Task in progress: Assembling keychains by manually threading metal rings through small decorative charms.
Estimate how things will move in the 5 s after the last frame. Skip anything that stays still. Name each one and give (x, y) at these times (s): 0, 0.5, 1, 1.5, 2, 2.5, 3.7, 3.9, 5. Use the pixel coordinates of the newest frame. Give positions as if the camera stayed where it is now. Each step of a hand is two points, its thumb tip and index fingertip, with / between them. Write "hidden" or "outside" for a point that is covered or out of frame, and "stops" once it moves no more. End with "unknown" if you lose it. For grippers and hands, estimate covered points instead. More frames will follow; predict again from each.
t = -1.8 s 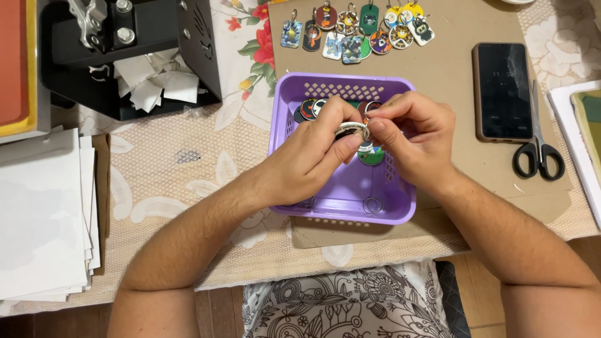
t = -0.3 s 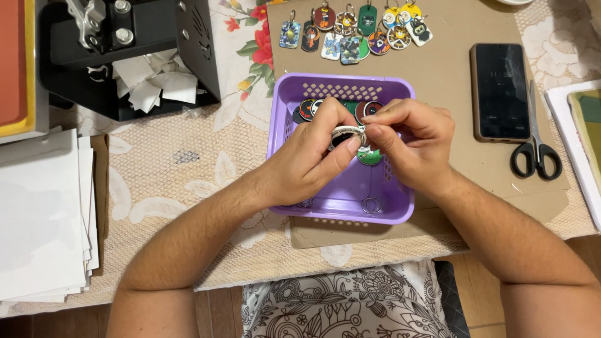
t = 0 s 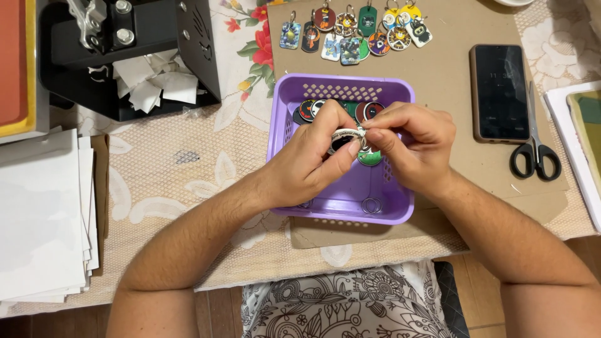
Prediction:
white round charm with black center: (346, 139) (338, 152) (342, 180) (340, 195) (346, 205) (334, 167) (336, 170) (343, 183) (352, 179)
metal split ring: (362, 136) (350, 148) (346, 173) (350, 188) (350, 195) (351, 165) (351, 167) (345, 174) (358, 168)
left hand: (356, 144)/(353, 136) (347, 157)/(340, 154) (346, 189)/(331, 191) (343, 198)/(330, 204) (352, 221)/(340, 216) (347, 174)/(336, 174) (346, 171)/(340, 174) (348, 185)/(332, 193) (355, 184)/(345, 184)
right hand: (367, 131)/(369, 128) (359, 142)/(356, 144) (350, 164)/(350, 166) (354, 182)/(350, 176) (353, 189)/(347, 186) (359, 153)/(356, 153) (359, 151)/(356, 151) (355, 159)/(349, 161) (363, 155)/(357, 157)

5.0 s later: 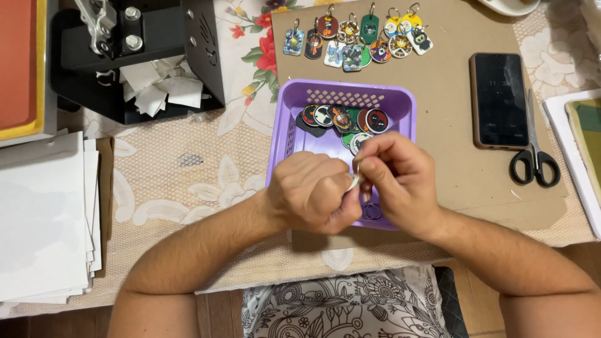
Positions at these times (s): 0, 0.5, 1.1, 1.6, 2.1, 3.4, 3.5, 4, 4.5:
white round charm with black center: (352, 183) (342, 130) (360, 145) (345, 131) (355, 139) (347, 151) (347, 150) (381, 48) (380, 62)
metal split ring: (358, 173) (363, 132) (368, 133) (362, 135) (364, 134) (344, 134) (345, 134) (387, 30) hidden
left hand: (355, 189)/(345, 188) (356, 130)/(354, 126) (356, 142)/(366, 143) (358, 138)/(358, 129) (361, 142)/(362, 141) (306, 187)/(308, 182) (304, 190)/(307, 182) (295, 181)/(305, 182) (295, 186)/(300, 189)
right hand: (363, 160)/(357, 162) (367, 126)/(365, 117) (367, 127)/(365, 128) (361, 127)/(357, 121) (366, 130)/(371, 140) (350, 132)/(350, 129) (350, 130)/(350, 127) (395, 19)/(394, 30) (363, 135)/(353, 132)

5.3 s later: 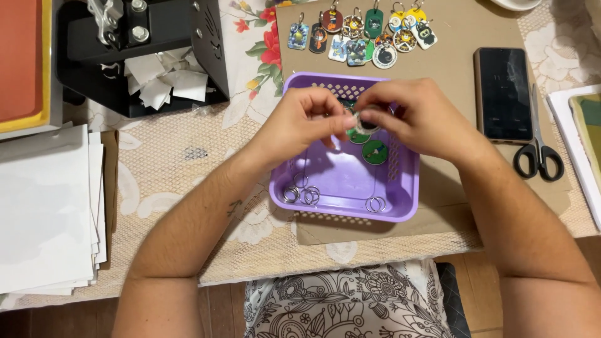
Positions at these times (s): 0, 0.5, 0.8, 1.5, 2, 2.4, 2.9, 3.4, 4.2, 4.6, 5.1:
white round charm with black center: (366, 122) (360, 127) (365, 123) (353, 120) (345, 113) (346, 111) (341, 113) (355, 118) (348, 127) (346, 135) (356, 147)
metal split ring: hidden (348, 101) (351, 101) (374, 89) (374, 99) (362, 111) (360, 110) (366, 115) (363, 124) (361, 130) (360, 140)
left hand: (352, 128)/(345, 124) (349, 102)/(356, 111) (345, 102)/(356, 112) (358, 132)/(352, 115) (348, 119)/(350, 104) (350, 110)/(358, 106) (355, 117)/(355, 108) (355, 120)/(362, 116) (352, 131)/(351, 122) (350, 139)/(345, 131) (363, 158)/(350, 156)
right hand: (360, 116)/(357, 108) (357, 107)/(348, 94) (360, 104)/(352, 100) (374, 93)/(371, 92) (376, 97)/(374, 86) (366, 105)/(367, 97) (362, 111)/(362, 102) (368, 106)/(367, 103) (367, 114)/(367, 114) (369, 121)/(364, 122) (368, 127)/(359, 128)

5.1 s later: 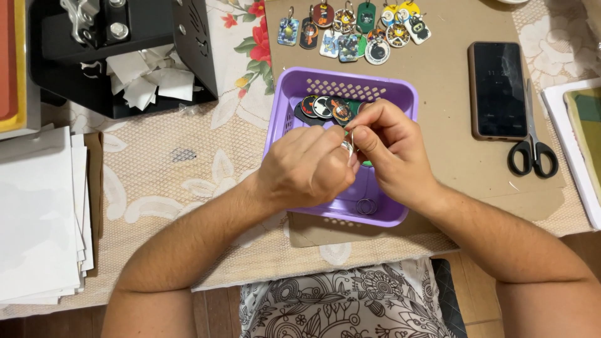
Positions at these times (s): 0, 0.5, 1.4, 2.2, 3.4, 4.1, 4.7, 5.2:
white round charm with black center: (347, 147) (348, 129) (336, 129) (391, 64) stops
metal split ring: (351, 139) (357, 123) (350, 125) (397, 48) hidden hidden hidden hidden
green round charm: (368, 153) (368, 153) (368, 153) (368, 153) (366, 151) (339, 141) (330, 114) (312, 107)
metal split ring: hidden hidden hidden hidden hidden (339, 123) (359, 96) (371, 104)
left hand: (354, 159)/(341, 156) (346, 128)/(348, 131) (350, 135)/(350, 128) (325, 134)/(329, 128) (316, 181)/(316, 177) (346, 135)/(338, 126) (342, 117)/(328, 99) (323, 99)/(326, 92)
right hand: (359, 126)/(350, 126) (357, 118)/(357, 119) (353, 121)/(356, 124) (398, 38)/(400, 40) (370, 162)/(367, 133) (345, 128)/(337, 114) (357, 104)/(350, 101) (357, 104)/(348, 88)

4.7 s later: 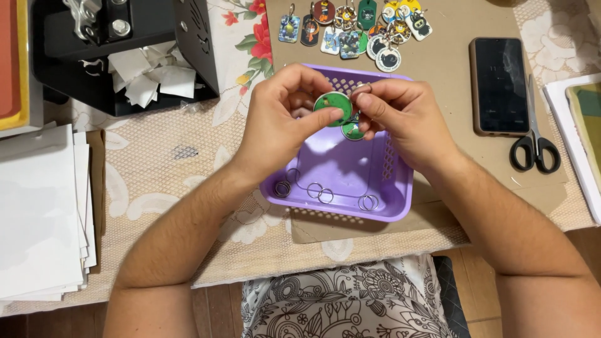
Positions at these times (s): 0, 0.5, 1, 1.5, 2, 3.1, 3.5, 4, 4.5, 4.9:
green round charm: (332, 109) (314, 102) (327, 119) (323, 111) (340, 111) (345, 131) (347, 140) (342, 119) (338, 120) (340, 124)
metal split ring: (361, 92) (373, 100) (357, 111) (353, 109) (357, 115) (358, 126) (351, 135) (357, 117) (355, 119) (359, 124)
left hand: (344, 113)/(330, 95) (325, 96)/(328, 89) (349, 121)/(349, 120) (347, 116)/(346, 109) (346, 115)/(352, 112) (349, 134)/(339, 135) (352, 144)/(335, 149) (350, 122)/(348, 116) (353, 127)/(350, 118) (354, 131)/(352, 124)
right hand: (359, 100)/(351, 98) (359, 101)/(350, 85) (349, 112)/(337, 88) (354, 107)/(355, 102) (362, 106)/(361, 108) (363, 124)/(361, 123) (358, 125)/(355, 122) (364, 110)/(368, 115) (359, 115)/(362, 108) (360, 116)/(359, 121)

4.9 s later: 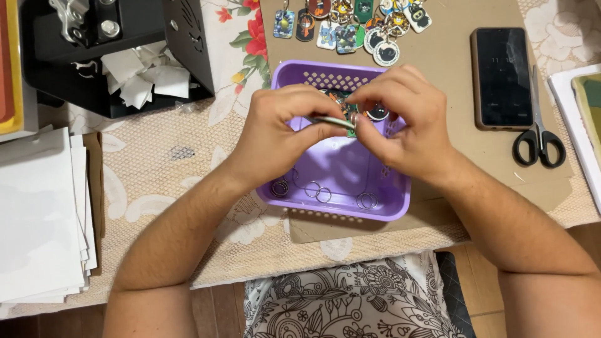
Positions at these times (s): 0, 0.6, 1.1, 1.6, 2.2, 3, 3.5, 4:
green round charm: (333, 122) (290, 60) (309, 51) (304, 52) stops
green round charm: (352, 128) (352, 128) (352, 128) (352, 128) (348, 128) (360, 123) (367, 121) (372, 124)
brown round cartoon charm: hidden (363, 108) (363, 108) hidden hidden hidden hidden (347, 105)
metal split ring: (313, 189) (313, 189) (313, 189) (313, 189) (320, 157) (331, 108) (333, 102) (322, 90)
left hand: (349, 128)/(346, 121) (307, 64)/(295, 54) (309, 45)/(312, 38) (298, 171)/(307, 167) (314, 197)/(315, 190) (340, 115)/(345, 113) (338, 111)/(343, 105) (337, 112)/(338, 89)
right hand: (355, 113)/(354, 117) (360, 85)/(364, 93) (361, 87)/(365, 94) (354, 142)/(352, 132) (355, 136)/(360, 126) (366, 120)/(365, 121) (375, 121)/(376, 111) (358, 104)/(362, 85)

